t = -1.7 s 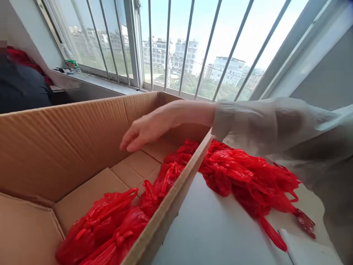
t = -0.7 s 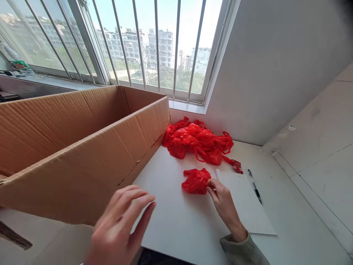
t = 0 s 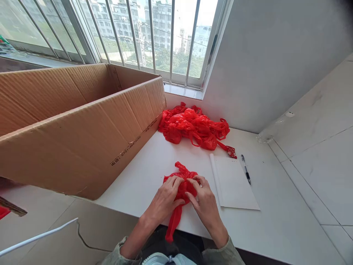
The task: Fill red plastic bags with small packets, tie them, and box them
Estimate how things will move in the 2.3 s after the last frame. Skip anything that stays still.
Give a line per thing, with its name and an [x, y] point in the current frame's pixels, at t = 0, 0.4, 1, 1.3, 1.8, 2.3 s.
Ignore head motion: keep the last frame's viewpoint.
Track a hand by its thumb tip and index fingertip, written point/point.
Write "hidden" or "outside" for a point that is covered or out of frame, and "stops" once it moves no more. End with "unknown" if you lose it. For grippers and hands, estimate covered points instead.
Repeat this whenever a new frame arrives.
red plastic bag with small packets: [181, 187] [181, 189] [180, 192] [180, 188] [183, 194] [187, 162]
left hand: [180, 199]/[185, 186] [158, 187]/[160, 190] [163, 186]/[164, 190] [149, 184]/[147, 185] [152, 172]/[152, 172] [137, 138]/[133, 130]
right hand: [190, 191]/[186, 182] [205, 191]/[204, 194] [202, 188]/[200, 186] [214, 189]/[217, 187] [218, 196]/[219, 193] [236, 155]/[240, 149]

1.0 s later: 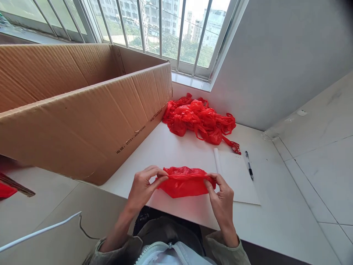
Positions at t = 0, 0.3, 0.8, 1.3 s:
red plastic bag with small packets: [185, 183] [186, 179] [189, 184] [198, 153]
left hand: [168, 176]/[169, 180] [155, 173]/[152, 174] [159, 161]/[158, 162] [147, 125]/[142, 116]
right hand: [207, 180]/[205, 179] [219, 182]/[222, 180] [223, 189]/[224, 186] [248, 149]/[252, 143]

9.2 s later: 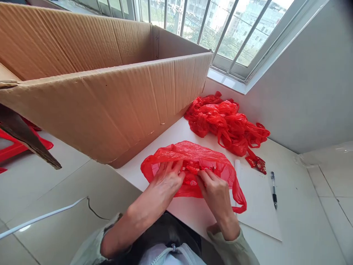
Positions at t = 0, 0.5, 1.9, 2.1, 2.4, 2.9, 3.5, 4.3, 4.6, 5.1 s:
red plastic bag with small packets: [190, 169] [201, 168] [195, 182] [195, 186] [198, 182] [200, 182] [197, 184] [235, 184] [213, 178] [238, 175]
left hand: [172, 179]/[184, 176] [189, 164]/[191, 167] [171, 198]/[193, 179] [176, 201]/[191, 185] [202, 178]/[212, 173] [210, 159]/[218, 158] [167, 168]/[159, 153] [189, 212]/[206, 164] [179, 200]/[194, 152] [231, 167]/[226, 165]
right hand: [201, 176]/[198, 180] [212, 180]/[213, 174] [206, 194]/[212, 178] [207, 205]/[204, 180] [207, 199]/[198, 174] [215, 204]/[202, 178] [246, 230]/[247, 202] [286, 191]/[274, 188] [280, 202]/[280, 206] [263, 175]/[266, 180]

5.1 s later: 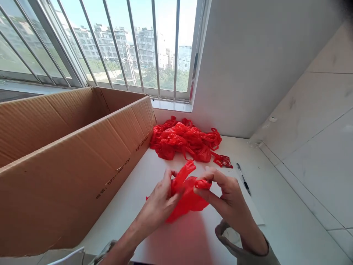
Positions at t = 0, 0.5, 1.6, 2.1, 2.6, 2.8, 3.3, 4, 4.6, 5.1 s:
red plastic bag with small packets: [186, 196] [187, 200] [183, 224] [180, 214] [181, 217] [184, 226] [179, 223] [167, 220] [168, 221] [167, 224]
left hand: [184, 188]/[182, 188] [187, 184]/[176, 205] [176, 196]/[179, 208] [151, 207]/[151, 213] [152, 208]/[148, 236] [156, 202]/[154, 234] [168, 214]/[173, 243] [181, 217]/[184, 215] [174, 219]/[173, 228] [173, 220]/[162, 224]
right hand: [195, 189]/[199, 192] [183, 181]/[177, 179] [183, 196]/[173, 189] [205, 191]/[201, 198] [208, 196]/[204, 210] [196, 188]/[201, 202] [187, 190]/[193, 200] [182, 221]/[181, 236] [177, 215]/[178, 215] [180, 229]/[182, 237]

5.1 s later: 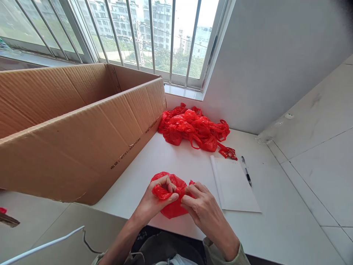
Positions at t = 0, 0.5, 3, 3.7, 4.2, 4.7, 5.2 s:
red plastic bag with small packets: [172, 196] [171, 200] [114, 142] hidden hidden hidden hidden
red plastic bag with small packets: hidden hidden hidden [167, 132] [172, 167] [186, 188] [181, 192]
left hand: [178, 192]/[168, 194] [172, 192]/[176, 196] unknown
right hand: [184, 201]/[185, 208] [176, 186]/[169, 184] [75, 151]/[74, 148] [169, 134]/[167, 127] [190, 161]/[179, 155] [189, 196]/[190, 178] [213, 189]/[212, 188]

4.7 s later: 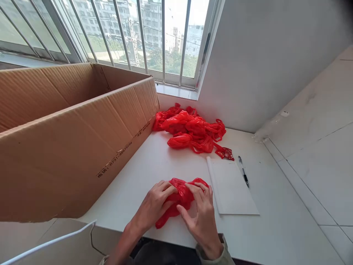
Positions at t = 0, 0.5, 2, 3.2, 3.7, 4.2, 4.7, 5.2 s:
red plastic bag with small packets: [181, 196] [176, 200] [168, 217] [167, 221] [177, 205] [183, 199] [183, 199] [183, 201]
left hand: [173, 198]/[178, 200] [151, 194]/[149, 198] [125, 255]/outside [147, 241]/[153, 234] [163, 208]/[155, 216] [166, 197]/[172, 191] [168, 200]/[169, 190] [176, 207]/[179, 195]
right hand: [184, 205]/[184, 186] [209, 196]/[209, 194] [193, 214]/[197, 201] [178, 214]/[175, 212] [202, 211]/[204, 201] [181, 201]/[179, 186] [190, 200]/[184, 188] [191, 205]/[184, 196]

